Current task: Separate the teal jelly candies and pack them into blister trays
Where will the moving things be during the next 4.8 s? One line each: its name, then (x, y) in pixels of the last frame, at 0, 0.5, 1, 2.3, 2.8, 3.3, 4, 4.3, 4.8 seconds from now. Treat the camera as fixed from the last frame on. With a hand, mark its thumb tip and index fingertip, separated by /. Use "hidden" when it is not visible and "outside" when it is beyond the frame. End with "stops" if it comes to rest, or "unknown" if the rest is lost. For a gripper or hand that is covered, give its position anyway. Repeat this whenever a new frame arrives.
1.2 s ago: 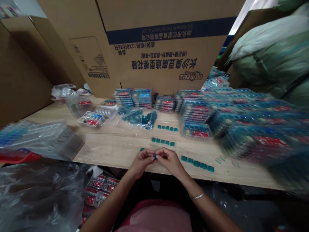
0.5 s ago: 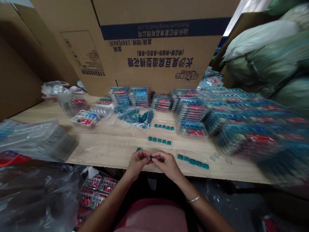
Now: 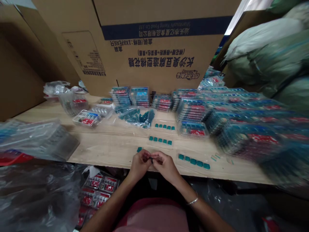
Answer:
teal square jelly candy: (152, 159) (138, 152) hidden (129, 144) stops
teal square jelly candy: (139, 150) (139, 150) (139, 150) (139, 148) (139, 153) (140, 159) (131, 141) (131, 141) (133, 141)
left hand: (152, 160)/(150, 157) (135, 157)/(134, 151) (126, 154)/(128, 151) (137, 151)/(139, 148) (141, 155)/(139, 153) (142, 157)/(142, 157) (130, 154)/(130, 150) stops
right hand: (152, 160)/(150, 156) (138, 155)/(139, 155) (128, 142)/(126, 144) (144, 150)/(143, 150) (140, 157)/(140, 153) (141, 162)/(143, 158) (133, 143)/(132, 143) (133, 147)/(132, 147) (140, 121)/(138, 120)

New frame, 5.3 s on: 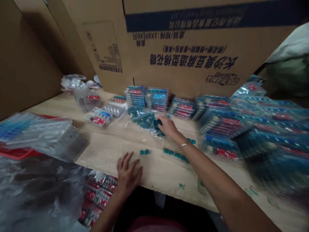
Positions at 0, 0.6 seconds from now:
clump of teal jelly candies: (157, 124) (161, 167)
left hand: (138, 168)/(138, 162) (153, 171)/(155, 167)
right hand: (160, 127)/(156, 123) (167, 172)/(162, 169)

